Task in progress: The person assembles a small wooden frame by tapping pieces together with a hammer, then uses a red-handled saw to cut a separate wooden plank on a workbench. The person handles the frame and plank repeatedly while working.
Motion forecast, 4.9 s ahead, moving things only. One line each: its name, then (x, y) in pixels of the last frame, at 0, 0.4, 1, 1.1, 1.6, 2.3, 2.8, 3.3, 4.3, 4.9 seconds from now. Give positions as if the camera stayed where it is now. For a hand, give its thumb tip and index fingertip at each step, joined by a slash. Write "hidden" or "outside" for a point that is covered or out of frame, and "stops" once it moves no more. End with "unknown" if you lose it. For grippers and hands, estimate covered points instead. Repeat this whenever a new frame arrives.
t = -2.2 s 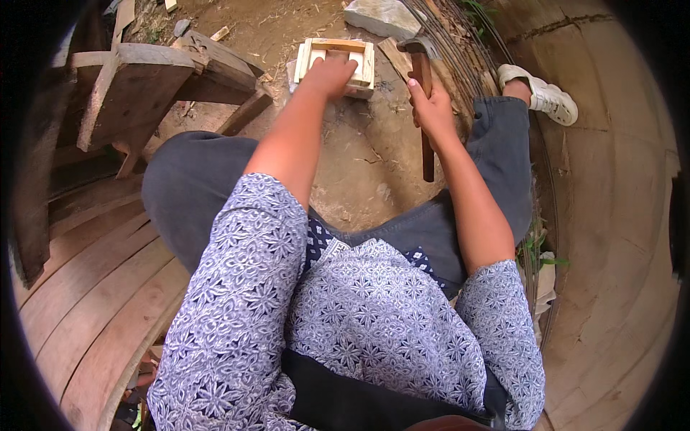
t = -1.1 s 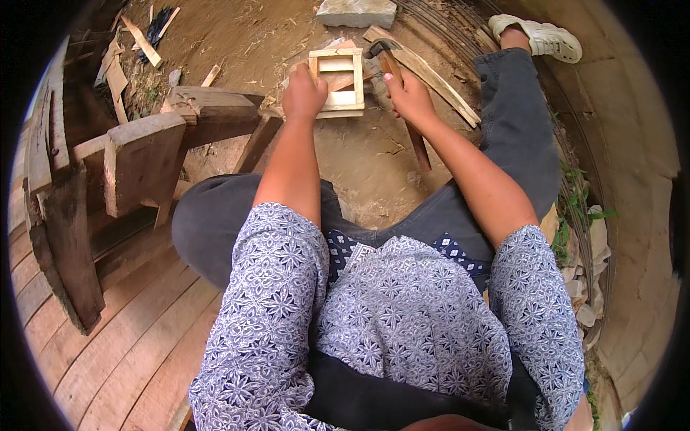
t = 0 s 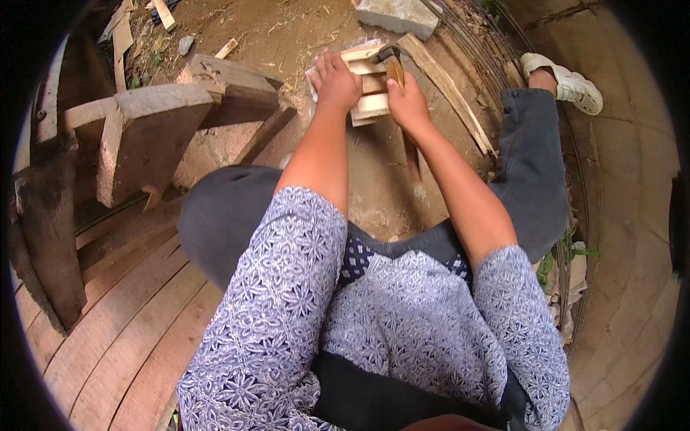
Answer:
claw hammer with wooden handle: (401, 99) (396, 95) (444, 55) (439, 60) (403, 89) (404, 71) (406, 71) (415, 72) (404, 53) (420, 49)
right hand: (391, 73)/(401, 70) (386, 69)/(396, 67) (438, 28)/(441, 34) (430, 39)/(432, 38) (392, 76)/(395, 54) (386, 65)/(389, 42) (393, 70)/(393, 56) (398, 60)/(400, 50) (382, 44)/(384, 29) (396, 45)/(398, 33)

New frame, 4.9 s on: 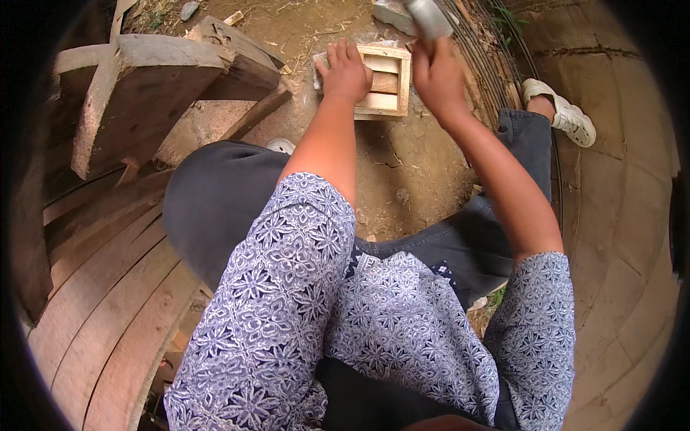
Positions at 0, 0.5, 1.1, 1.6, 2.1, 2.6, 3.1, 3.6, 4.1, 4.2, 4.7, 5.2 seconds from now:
small wooden frame: (367, 81) (362, 80) (361, 78) (516, 82) (521, 167) (505, 157) (465, 133) (512, 191) (526, 202) (524, 198) (480, 140) (460, 170)
claw hammer with wooden handle: (437, 56) (427, 65) (449, 94) (532, 131) (555, 171) (545, 165) (545, 165) (545, 193) (553, 209) (550, 206) (522, 171) (504, 172)
left hand: (363, 65)/(346, 42) (359, 65)/(344, 46) (362, 62)/(348, 36) (489, 88)/(531, 55) (519, 184)/(521, 140) (491, 187)/(498, 129) (419, 109)/(444, 92) (451, 194)/(490, 147) (476, 201)/(503, 157) (476, 196)/(503, 155) (476, 164)/(440, 85) (429, 218)/(478, 218)
right hand: (415, 47)/(418, 36) (409, 63)/(415, 49) (430, 75)/(433, 66) (522, 120)/(533, 94) (515, 189)/(553, 148) (511, 180)/(538, 137) (548, 151)/(541, 124) (576, 193)/(533, 140) (584, 209)/(538, 160) (582, 205)/(534, 154) (546, 151)/(514, 122) (534, 149)/(498, 131)

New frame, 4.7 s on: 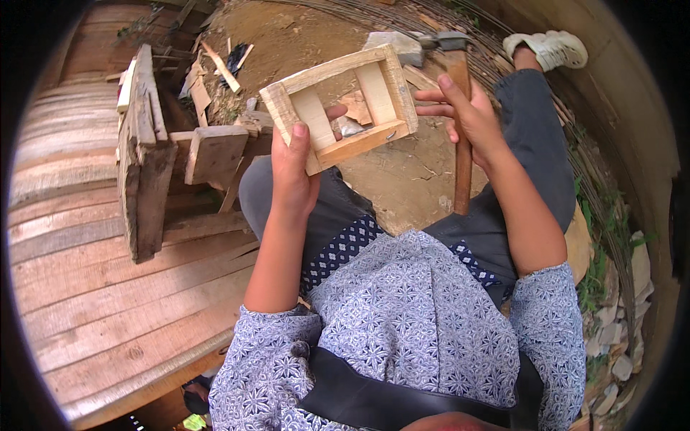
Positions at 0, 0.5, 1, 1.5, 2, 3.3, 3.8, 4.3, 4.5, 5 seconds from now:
small wooden frame: (340, 108) (383, 136) (393, 102) (303, 195) (235, 179) (272, 107) (275, 110) (278, 112) (281, 111) (280, 93)
claw hammer with wooden handle: (461, 111) (455, 123) (459, 117) (472, 166) (667, 228) hidden hidden hidden hidden hidden
long splintered wooden plank: (431, 88) (431, 88) (431, 88) (431, 88) (431, 88) (431, 88) (431, 88) (410, 101) (430, 71) (489, 74)
left hand: (294, 120)/(309, 99) (361, 174)/(381, 155) (221, 182)/(205, 146) (278, 229)/(274, 194) (217, 215)/(204, 187) (235, 120)/(242, 106) unknown
right hand: (442, 76)/(436, 79) (451, 84)/(433, 95) (432, 92)/(443, 84) (440, 157)/(446, 115) unknown

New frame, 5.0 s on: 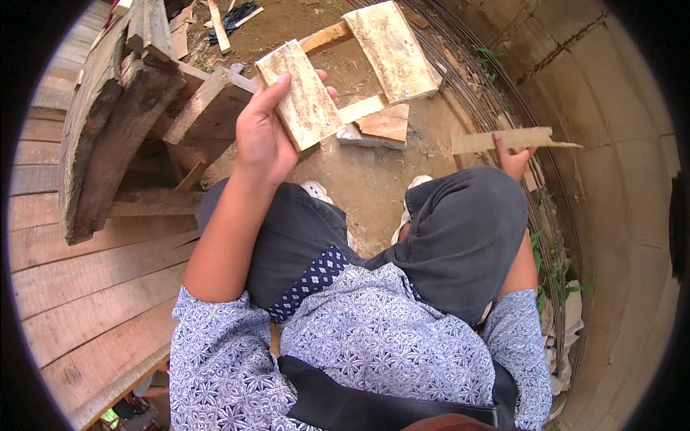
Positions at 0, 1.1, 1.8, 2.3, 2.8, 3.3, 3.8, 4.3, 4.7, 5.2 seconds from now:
small wooden frame: (345, 75) (323, 56) (303, 52) (324, 54) (341, 62) (357, 67) (360, 63) (353, 64) (368, 96) (408, 149)
long splintered wooden plank: (512, 139) (352, 58) (331, 77) (335, 53) (345, 58) (352, 55) (351, 51) (333, 46) (392, 46) (440, 56)
left hand: (280, 77)/(305, 66) (280, 68)/(285, 41) (279, 55)/(267, 37) (298, 44)/(293, 32) (317, 52)/(305, 36) (334, 58)/(322, 42) (329, 52)/(318, 40) (306, 48)/(313, 37) (351, 64)/(351, 60) (393, 110)/(387, 106)
right hand: (501, 134)/(520, 128) (356, 93)/(365, 24) (390, 64)/(415, 12) (414, 128)/(439, 145) (405, 127)/(432, 146) (405, 120)/(429, 137) (403, 117)/(424, 129) (404, 119)/(416, 123) (433, 101)/(423, 86) (457, 75)/(452, 53)

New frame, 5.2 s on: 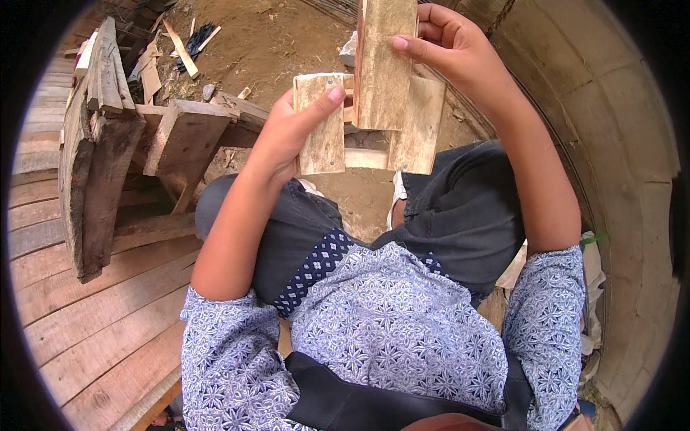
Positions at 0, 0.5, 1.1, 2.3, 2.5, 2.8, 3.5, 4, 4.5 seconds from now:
small wooden frame: (369, 125) (370, 132) (369, 132) (370, 132) (369, 133) (368, 136) stops
long splintered wooden plank: (387, 27) (387, 33) (383, 37) (391, 47) (386, 49) (388, 45) (390, 44) (384, 38) (386, 34)
left hand: (341, 90)/(341, 89) (353, 104)/(346, 96) (351, 106)/(345, 91) (352, 107)/(346, 89) (352, 109)/(345, 90) (350, 110)/(346, 95) (344, 105)/(342, 99) (330, 100)/(339, 99) (330, 100)/(341, 98)
right hand: (392, 38)/(387, 19) (390, 45)/(391, 29) (389, 38)/(384, 25) (400, 38)/(398, 31) (393, 38)/(393, 30) (400, 31)/(398, 19) (405, 14)/(397, 6) (394, 18)/(389, 13) (390, 35)/(388, 30)

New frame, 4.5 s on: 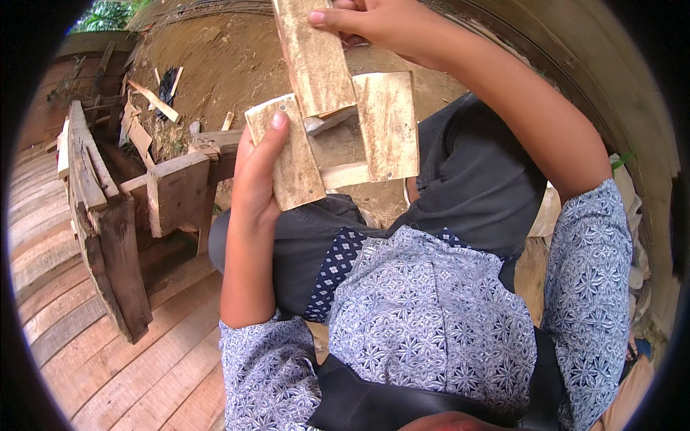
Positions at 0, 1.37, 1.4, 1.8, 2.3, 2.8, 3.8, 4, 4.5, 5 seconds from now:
small wooden frame: (334, 138) (299, 123) (300, 124) (300, 124) (308, 121) (311, 121) (312, 124) (311, 123) (313, 126) (302, 117)
long splintered wooden plank: (307, 24) (295, 34) (297, 34) (294, 44) (291, 61) (290, 61) (290, 63) (290, 63) (290, 63) (271, 15)
left hand: (279, 115)/(295, 104) (264, 102)/(274, 87) (265, 102)/(275, 87) (255, 106)/(274, 86) (268, 113)/(271, 89) (285, 118)/(280, 93) (285, 117)/(282, 95) (282, 117)/(283, 94) (295, 120)/(287, 95) (292, 121)/(255, 89)
right hand: (309, 23)/(310, 18) (322, 71)/(312, 50) (324, 70)/(314, 48) (318, 71)/(310, 52) (313, 88)/(307, 55) (309, 86)/(303, 55) (312, 96)/(309, 65) (311, 96)/(312, 65) (310, 104)/(317, 70) (317, 96)/(303, 46)

